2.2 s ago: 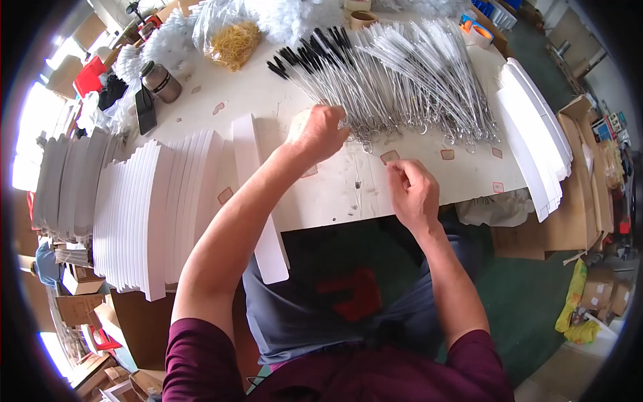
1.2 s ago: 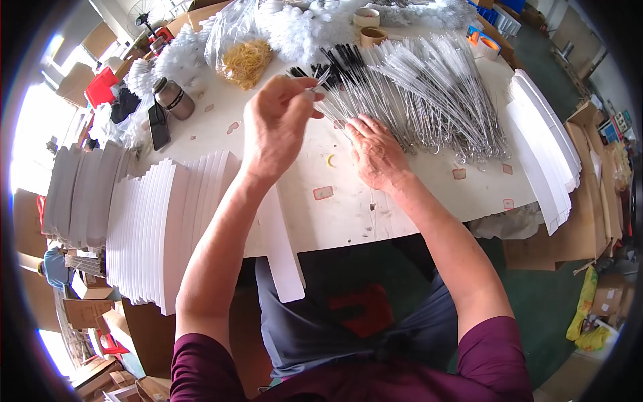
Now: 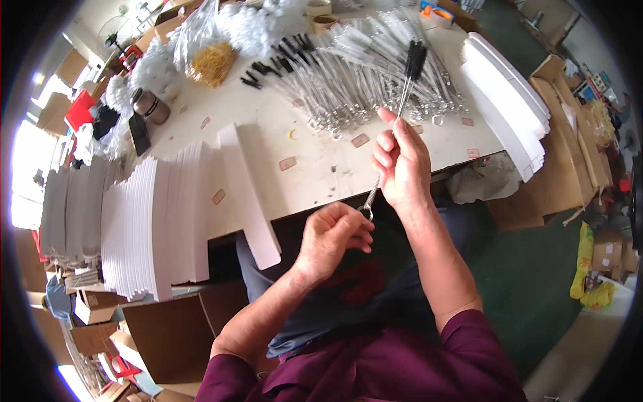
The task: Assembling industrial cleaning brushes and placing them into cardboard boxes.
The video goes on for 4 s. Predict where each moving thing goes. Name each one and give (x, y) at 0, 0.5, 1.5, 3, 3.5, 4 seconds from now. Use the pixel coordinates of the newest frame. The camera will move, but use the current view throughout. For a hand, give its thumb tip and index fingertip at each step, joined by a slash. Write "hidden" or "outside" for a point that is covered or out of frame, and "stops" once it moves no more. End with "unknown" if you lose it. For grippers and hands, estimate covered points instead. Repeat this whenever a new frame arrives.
bunch of black-bristled wire brushes: (396, 126) (457, 119) stops
left hand: (358, 213)/(362, 221) (403, 142)/(399, 144) (411, 107)/(409, 101) (404, 134)/(399, 121) (400, 134)/(393, 133) (384, 112)/(381, 115)
right hand: (402, 117)/(380, 112) (455, 122)/(442, 127) (451, 126)/(440, 129) stops

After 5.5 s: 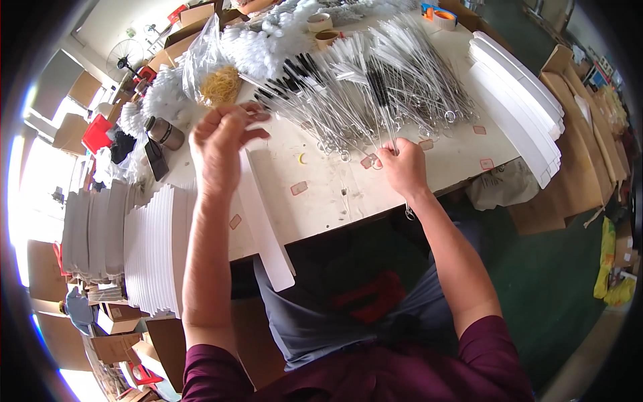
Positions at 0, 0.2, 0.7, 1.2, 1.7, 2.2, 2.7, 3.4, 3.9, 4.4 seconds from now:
bunch of black-bristled wire brushes: (390, 136) (395, 132) (396, 132) (389, 106) (355, 187) (362, 203) (358, 210) (366, 224) (346, 269) (349, 269)
bunch of white-bristled wire brushes: (286, 119) (258, 80) (204, 63) (284, 178) (357, 208) (364, 213) (364, 216) (370, 229) (353, 274) (357, 273)
long white cardboard box: (259, 216) (259, 216) (259, 216) (259, 216) (259, 216) (259, 216) (259, 216) (261, 203) (259, 201) (243, 201)
left hand: (236, 113)/(247, 112) (194, 68)/(207, 69) (146, 33)/(158, 32) (149, 59)/(195, 56) (289, 135)/(291, 138) (294, 157)/(295, 160) (333, 228)/(334, 220) (264, 212)/(261, 209) (259, 193)/(265, 176) (244, 190)/(261, 178)
right hand: (379, 148)/(380, 153) (385, 148)/(387, 152) (388, 142)/(392, 148) (397, 114)/(382, 131) (374, 204)/(361, 222) (382, 226)/(371, 237) (382, 232)/(377, 237) (388, 242)/(389, 250) (380, 289)/(380, 295) (381, 284)/(384, 292)

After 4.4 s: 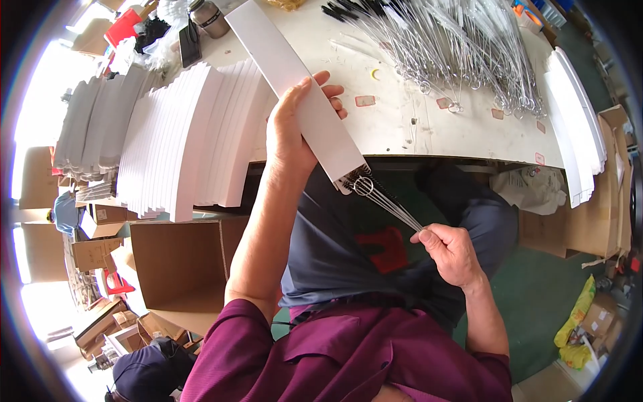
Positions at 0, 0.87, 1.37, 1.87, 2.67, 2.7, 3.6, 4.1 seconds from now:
long white cardboard box: (299, 92) (359, 153) (372, 228) (376, 227) (364, 226) (364, 226) (360, 226) (360, 230)
left hand: (308, 78)/(325, 76) (401, 242)/(399, 223) (381, 239)/(397, 210) (385, 234)/(387, 205) (380, 236)/(376, 206) (381, 236)/(376, 206) (382, 236)/(374, 200) (391, 237)/(390, 196)
right hand: (420, 232)/(416, 241) (423, 190)/(433, 204) (422, 220)/(439, 208) (440, 184)/(441, 185) (417, 206)/(421, 204) (417, 206)/(420, 205) (417, 215)/(428, 193) (400, 224)/(392, 210)

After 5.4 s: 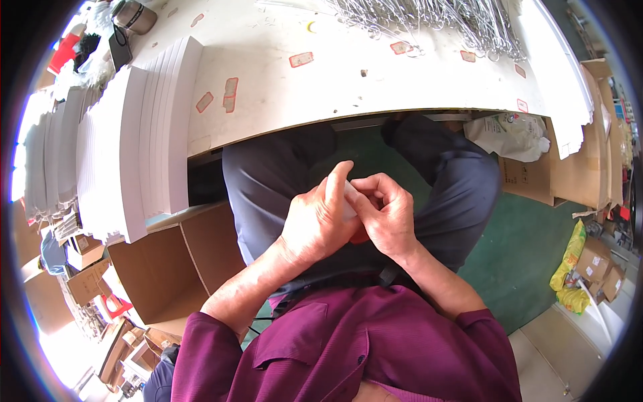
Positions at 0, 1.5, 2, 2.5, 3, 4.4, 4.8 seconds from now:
long white cardboard box: (320, 217) (314, 222) (316, 221) (146, 166) (77, 186) hidden hidden
left hand: (356, 207)/(343, 163) (350, 221)/(333, 178) (324, 226)/(316, 207) (152, 173)/(138, 163) (74, 175)/(69, 175) (268, 98)/(260, 77) (267, 97)/(262, 77)
right hand: (350, 193)/(351, 190) (344, 205)/(349, 179) (373, 168)/(371, 145) (367, 119)/(365, 111) (374, 84)/(375, 84) (544, 131)/(559, 120) (553, 129)/(557, 124)

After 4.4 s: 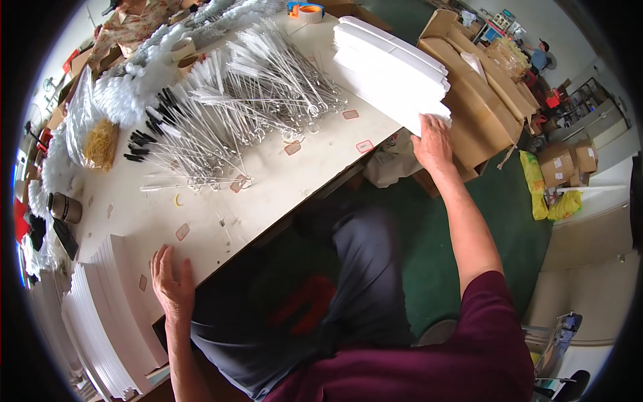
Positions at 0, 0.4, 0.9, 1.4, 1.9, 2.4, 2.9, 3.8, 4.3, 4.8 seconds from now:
long white cardboard box: (377, 92) (377, 94) (353, 89) (238, 230) (228, 259) (212, 272) (211, 277) (211, 270) (218, 269) (233, 259)
left hand: (181, 262)/(168, 248) (181, 261)/(170, 248) (185, 262)/(177, 251) (282, 289)/(264, 257) (263, 258)/(245, 231) (248, 254)/(235, 232) (256, 258)/(238, 230) (258, 263)/(242, 235) (264, 262)/(249, 231) (251, 271)/(235, 238)
right hand: (414, 135)/(421, 114) (419, 127)/(421, 119) (413, 130)/(410, 119) (310, 215)/(294, 201) (286, 235)/(273, 219) (288, 235)/(287, 213) (280, 233)/(277, 227) (281, 227)/(276, 240) (275, 256)/(256, 225) (274, 253)/(254, 221)

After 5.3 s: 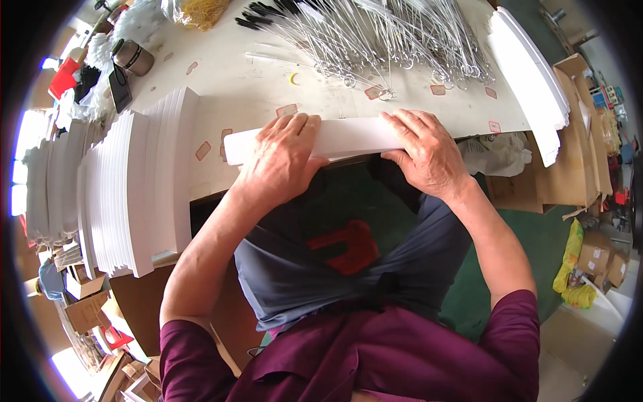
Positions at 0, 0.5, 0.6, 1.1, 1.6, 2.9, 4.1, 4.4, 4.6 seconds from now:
long white cardboard box: (332, 139) (333, 136) (339, 140) (333, 144) (340, 164) (301, 232) (293, 246) stops
left hand: (321, 160)/(316, 118) (328, 156)/(317, 120) (332, 169)/(317, 125) (291, 181)/(269, 130) (302, 201)/(287, 159) (345, 233)/(336, 188) (337, 229)/(328, 203) (334, 234)/(326, 203) (334, 236)/(327, 203)
right hand: (388, 154)/(386, 116) (386, 148)/(384, 114) (383, 159)/(384, 120) (383, 152)/(389, 111) (420, 153)/(407, 126) (349, 216)/(348, 218) (345, 201)/(345, 202) (348, 197)/(351, 208) (350, 199)/(353, 210)

